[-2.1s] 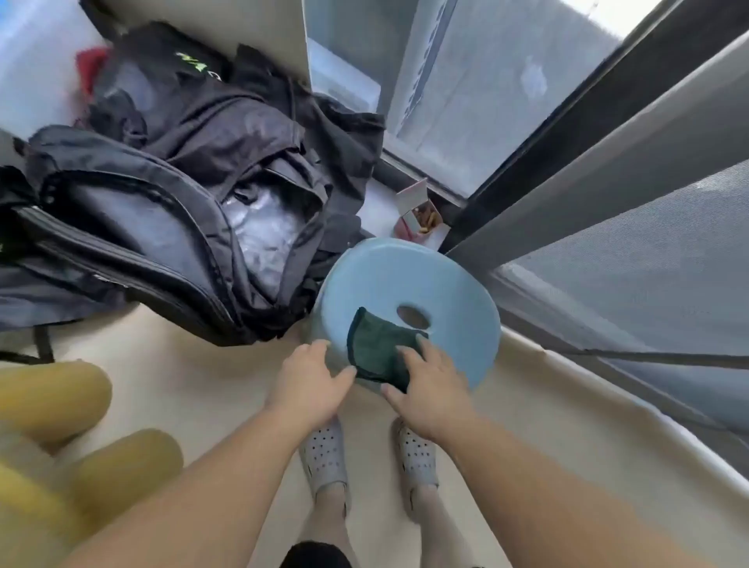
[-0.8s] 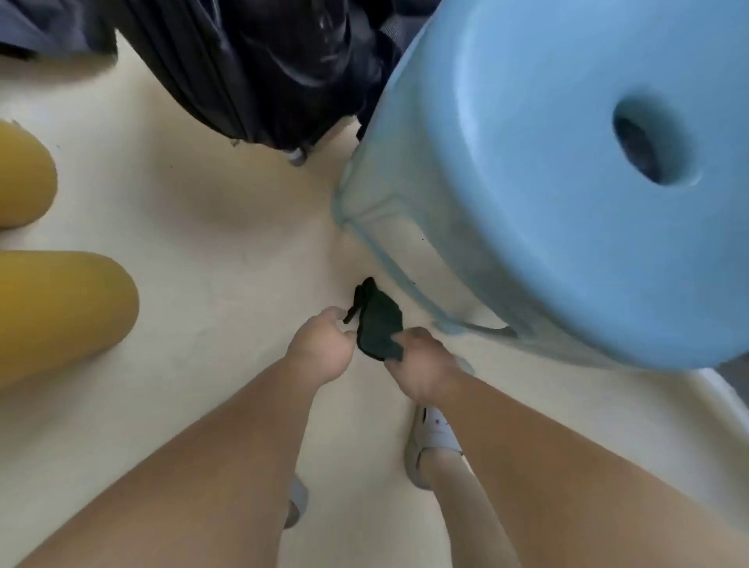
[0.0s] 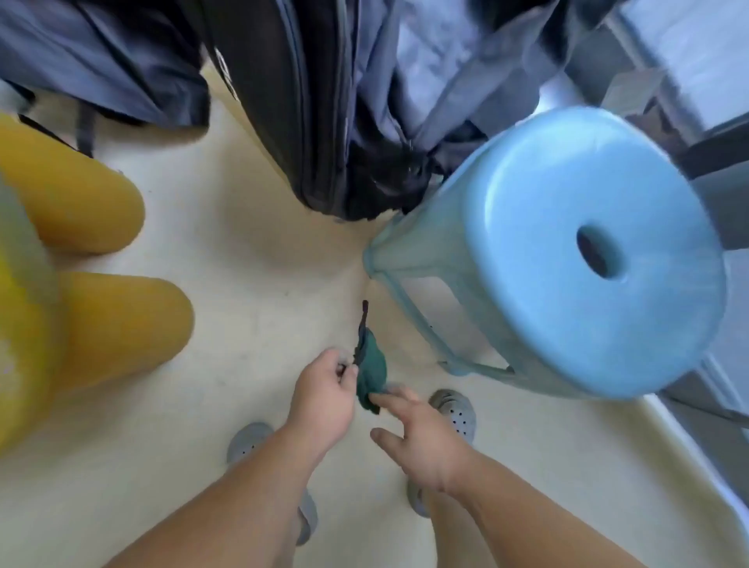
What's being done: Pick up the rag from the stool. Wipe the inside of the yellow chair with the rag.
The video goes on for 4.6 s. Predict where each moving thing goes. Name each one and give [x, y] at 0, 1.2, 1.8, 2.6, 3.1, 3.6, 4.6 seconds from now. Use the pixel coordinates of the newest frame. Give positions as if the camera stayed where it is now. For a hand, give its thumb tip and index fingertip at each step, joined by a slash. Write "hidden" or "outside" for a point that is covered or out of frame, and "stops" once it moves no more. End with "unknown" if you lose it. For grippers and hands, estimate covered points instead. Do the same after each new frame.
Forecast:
green rag with dark trim: [370, 368] hidden hidden outside outside outside outside

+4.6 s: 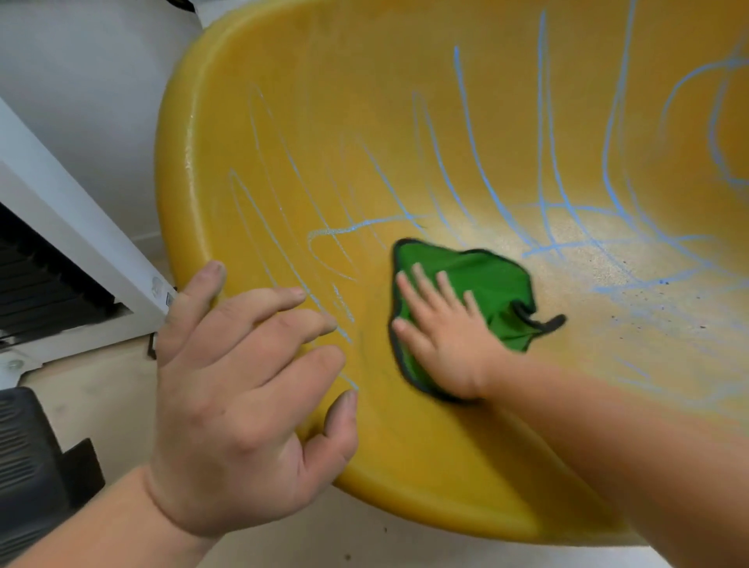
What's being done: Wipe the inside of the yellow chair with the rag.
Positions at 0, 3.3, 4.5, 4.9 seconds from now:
green rag with dark trim: [465, 314] [479, 271] [358, 335] [430, 217]
left hand: [347, 369]/[329, 358] [356, 363]/[342, 292] [316, 290]/[186, 145] [322, 315]/[187, 151]
right hand: [391, 319]/[400, 273] [427, 306]/[432, 246] [325, 401]/[300, 322] [369, 223]/[389, 187]

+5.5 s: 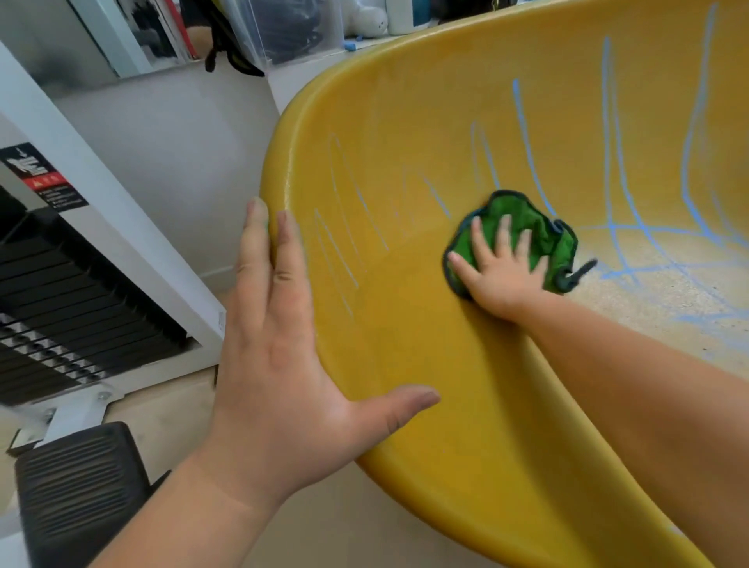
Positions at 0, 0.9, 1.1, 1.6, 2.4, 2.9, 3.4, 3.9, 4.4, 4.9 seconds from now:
green rag with dark trim: [510, 246] [395, 272] [516, 232] [387, 164] [451, 234] [528, 264] [439, 208] [358, 230] [421, 303] outside
left hand: [443, 380]/[297, 215] [420, 359]/[295, 214] [424, 367]/[286, 221] [423, 366]/[284, 220] [418, 388]/[280, 224] [420, 401]/[285, 219] [399, 394]/[285, 222] [394, 392]/[285, 229] [415, 379]/[276, 229] [525, 395]/[463, 276]
right hand: [447, 255]/[470, 220] [365, 303]/[360, 240] [459, 244]/[483, 207] [341, 177]/[358, 111] [399, 239]/[419, 204] [467, 280]/[488, 232] [400, 222]/[416, 179] [319, 247]/[321, 180] [359, 317]/[368, 261] [670, 376]/[675, 321]

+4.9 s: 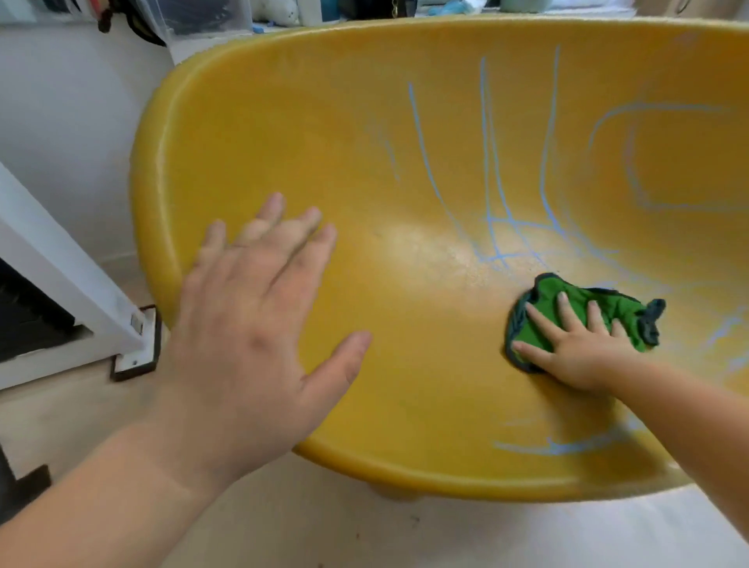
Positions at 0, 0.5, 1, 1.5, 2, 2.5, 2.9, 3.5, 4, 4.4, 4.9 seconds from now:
green rag with dark trim: [576, 321] [607, 384] [513, 405] [527, 362] [442, 404] outside [630, 414] [615, 272] [671, 371] [562, 317] [745, 393]
left hand: [362, 327]/[322, 233] [467, 407]/[423, 340] [453, 535]/[412, 384] [362, 465]/[393, 387] [325, 564]/[322, 437] [526, 470]/[493, 400] [511, 397]/[471, 356] [460, 339]/[443, 332] [469, 340]/[442, 327] [440, 345]/[420, 332] [452, 358]/[434, 343]
right hand: [512, 333]/[526, 294] [576, 416]/[549, 361] [477, 440]/[458, 383] [461, 387]/[459, 341] [385, 447]/[375, 388] [710, 460]/[710, 368] [573, 461]/[565, 386] [560, 289]/[565, 254] [635, 399]/[614, 316] [524, 322]/[520, 283] [689, 393]/[653, 351]

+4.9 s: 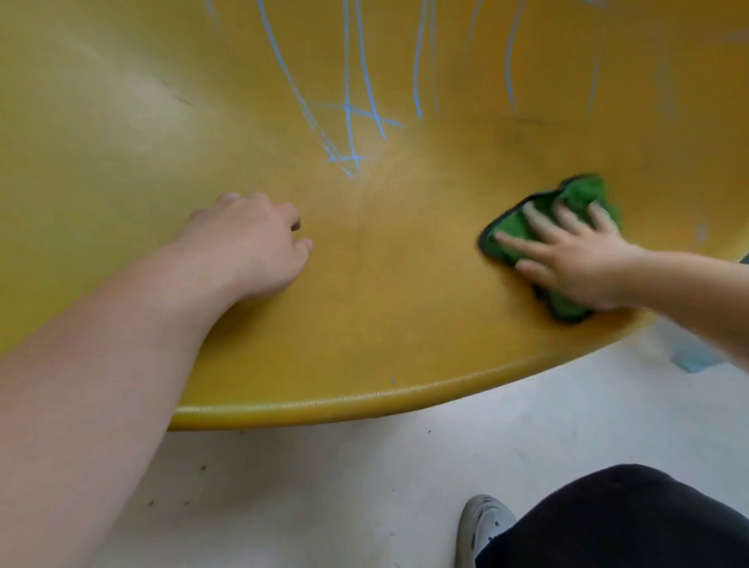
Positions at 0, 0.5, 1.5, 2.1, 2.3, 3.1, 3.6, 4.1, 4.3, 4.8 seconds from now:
green rag with dark trim: [555, 244] [413, 345] [513, 199] [450, 304] [472, 202] [458, 242] [488, 264] [234, 279] [362, 266] [185, 269]
left hand: [306, 237]/[291, 225] [315, 241]/[300, 229] [269, 207]/[255, 201] [249, 186]/[247, 193] [206, 189]/[218, 183] [215, 210]/[218, 194] [218, 207]/[225, 191] [120, 150]/[138, 146] [121, 154]/[151, 150] [50, 98]/[80, 91]
right hand: [516, 249]/[495, 218] [390, 413]/[344, 361] [451, 211]/[455, 167] [424, 319]/[387, 279] [421, 194]/[425, 162] [402, 234]/[404, 199] [449, 266]/[433, 226] [153, 292]/[132, 235] [320, 272]/[300, 229] [105, 290]/[67, 235]

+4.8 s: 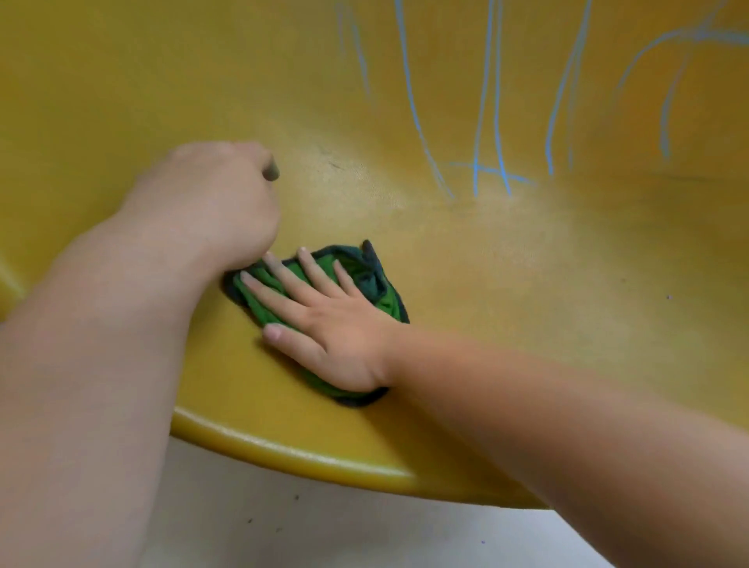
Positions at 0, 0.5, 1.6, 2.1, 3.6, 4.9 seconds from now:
green rag with dark trim: [325, 316] [332, 271] [652, 302] outside outside [708, 176]
left hand: [257, 176]/[273, 166] [241, 186]/[261, 178] [488, 300]/[485, 279] [568, 309]/[558, 271] [548, 286]/[538, 252] [564, 273]/[543, 251]
right hand: [266, 330]/[244, 279] [272, 271]/[261, 221] [579, 301]/[591, 261] outside [660, 275]/[674, 229] [637, 185]/[660, 135]

